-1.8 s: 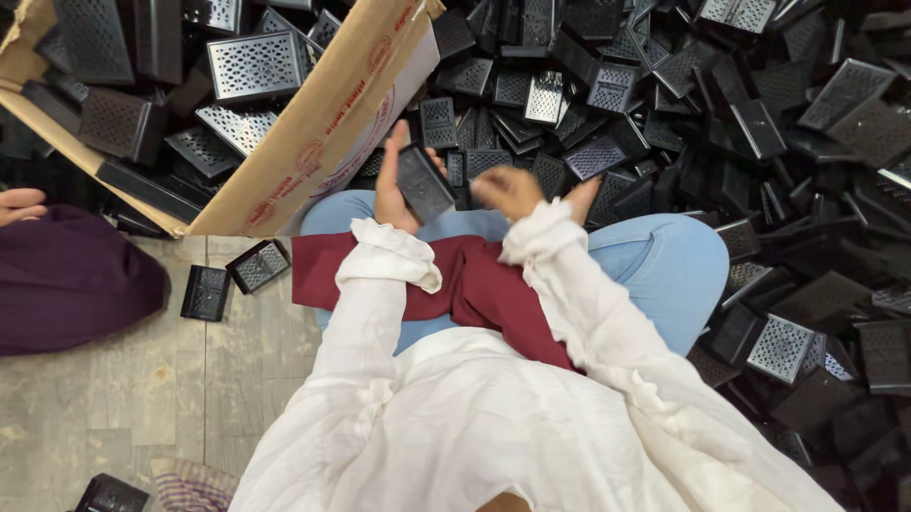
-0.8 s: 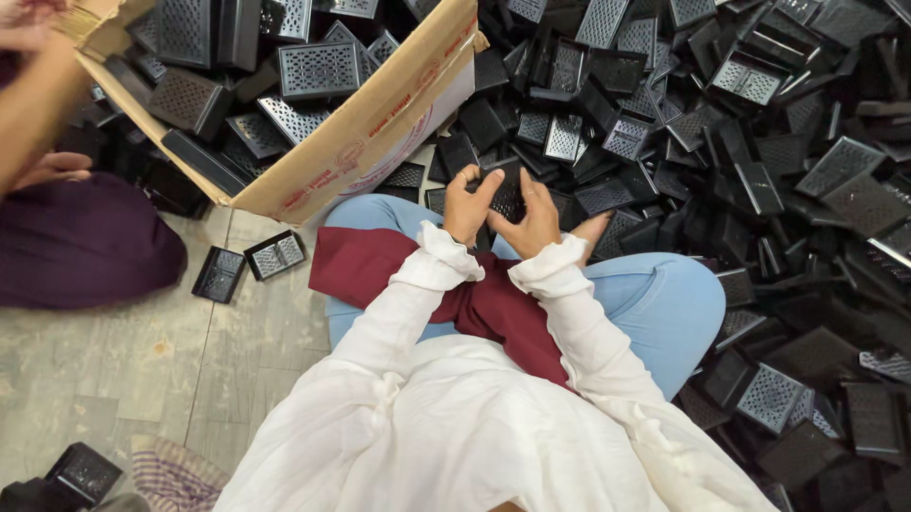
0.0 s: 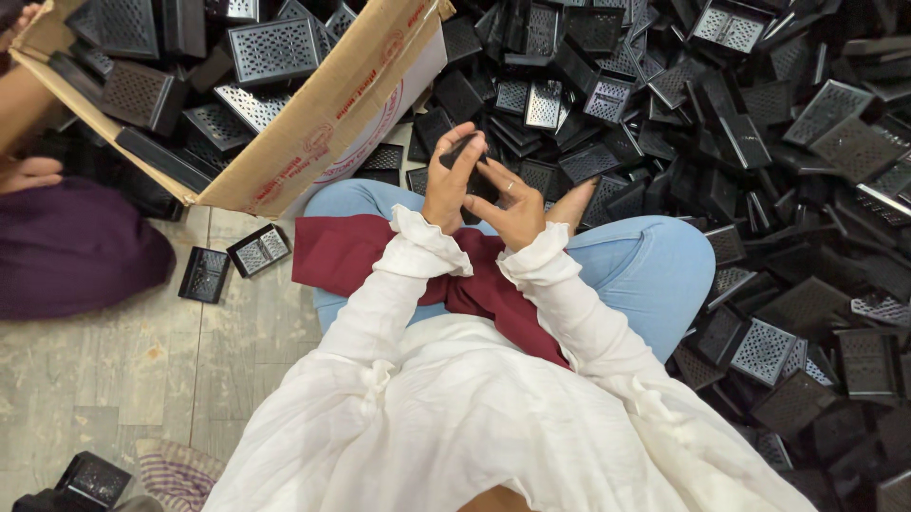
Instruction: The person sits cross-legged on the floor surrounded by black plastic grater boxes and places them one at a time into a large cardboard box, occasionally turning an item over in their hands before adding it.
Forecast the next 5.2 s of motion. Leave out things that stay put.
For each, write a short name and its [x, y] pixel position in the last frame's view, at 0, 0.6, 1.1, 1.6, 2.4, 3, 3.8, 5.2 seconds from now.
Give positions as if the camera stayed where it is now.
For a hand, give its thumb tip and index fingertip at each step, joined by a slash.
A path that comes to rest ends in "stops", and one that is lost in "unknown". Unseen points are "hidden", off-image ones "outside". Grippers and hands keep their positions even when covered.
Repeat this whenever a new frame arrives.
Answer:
black plastic grater box half: [478, 174] [469, 146] hidden hidden hidden hidden hidden hidden
black plastic grater box half: hidden hidden [490, 165] [533, 189] [506, 166] [479, 181] hidden hidden
black plastic grater box half: hidden hidden [435, 135] [437, 132] [484, 160] [474, 181] hidden hidden
black plastic grater box half: hidden hidden hidden hidden hidden hidden [506, 137] [494, 182]
left hand: [472, 143]/[470, 127] [466, 154]/[447, 127] [270, 13]/outside [459, 143]/[421, 124] [458, 124]/[483, 119] [461, 147]/[463, 141] outside [434, 144]/[465, 135]
right hand: [467, 203]/[478, 164] [497, 174]/[492, 160] [488, 201]/[487, 170] [541, 180]/[540, 159] [496, 182]/[512, 151] [486, 190]/[490, 174] [510, 147]/[522, 139] [475, 204]/[500, 163]

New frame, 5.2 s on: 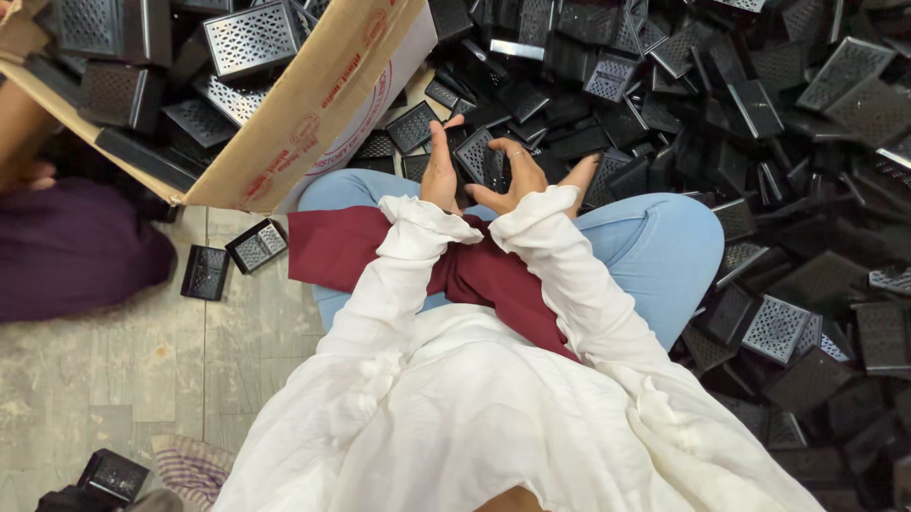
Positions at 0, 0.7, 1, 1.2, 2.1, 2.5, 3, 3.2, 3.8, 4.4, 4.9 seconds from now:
black plastic grater box half: [492, 165] [484, 177] [475, 146] [490, 130] hidden hidden hidden hidden hidden hidden hidden
black plastic grater box half: [467, 159] [475, 177] [470, 149] [486, 133] hidden hidden hidden hidden hidden hidden hidden
black plastic grater box half: hidden hidden hidden hidden [459, 147] [421, 165] [463, 166] [469, 166] [467, 154] [472, 162] [460, 153]
black plastic grater box half: hidden hidden hidden hidden hidden [474, 132] [491, 152] [496, 143] [478, 159] [480, 164] [464, 151]
left hand: [429, 127]/[461, 116] [464, 156]/[473, 125] [462, 125]/[470, 107] [491, 166]/[487, 147] [434, 119]/[433, 113] [402, 129]/[402, 121] [487, 150]/[494, 131] [434, 122]/[469, 105] [429, 137]/[471, 121] [455, 137]/[471, 117] [461, 132]/[456, 106]
right hand: [475, 188]/[498, 144] [488, 170]/[492, 143] [508, 159]/[499, 146] [522, 153]/[516, 141] [484, 136]/[486, 126] [501, 150]/[494, 117] [488, 184]/[504, 154] [495, 180]/[505, 143] [474, 189]/[488, 149] [470, 210]/[480, 166] [497, 165]/[493, 147]

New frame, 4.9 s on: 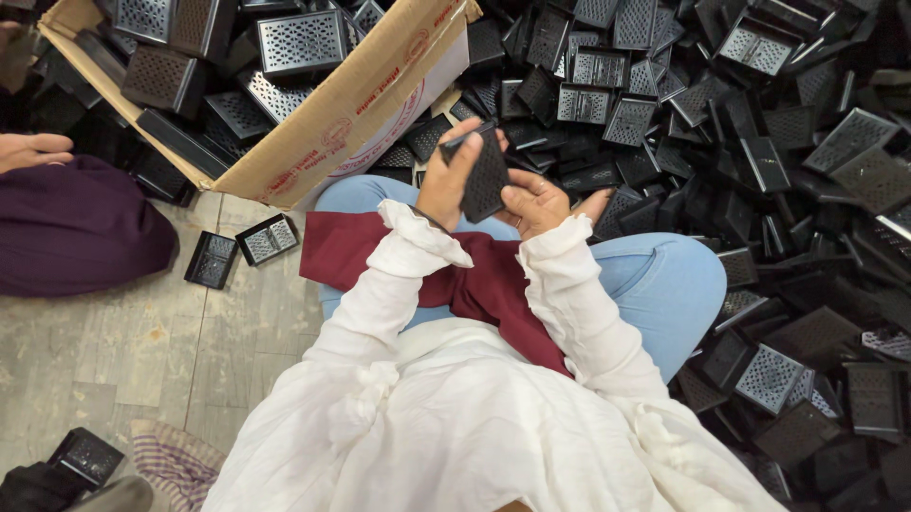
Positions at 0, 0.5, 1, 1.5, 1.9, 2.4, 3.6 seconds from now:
black plastic grater box half: hidden [442, 186] [437, 188] [469, 188] [503, 189] [556, 188] [504, 192]
black plastic grater box half: hidden hidden hidden hidden hidden [465, 126] [486, 181]
left hand: [481, 153]/[478, 128] outside [428, 148]/[418, 142] [474, 134]/[469, 129] [502, 116]/[496, 86] [480, 190]/[468, 178] [458, 162]/[495, 149]
right hand: [512, 188]/[509, 170] [511, 174]/[520, 156] [445, 192]/[434, 179] [423, 177]/[414, 161] [510, 225]/[519, 198] [540, 210]/[563, 183] [493, 224]/[506, 185]

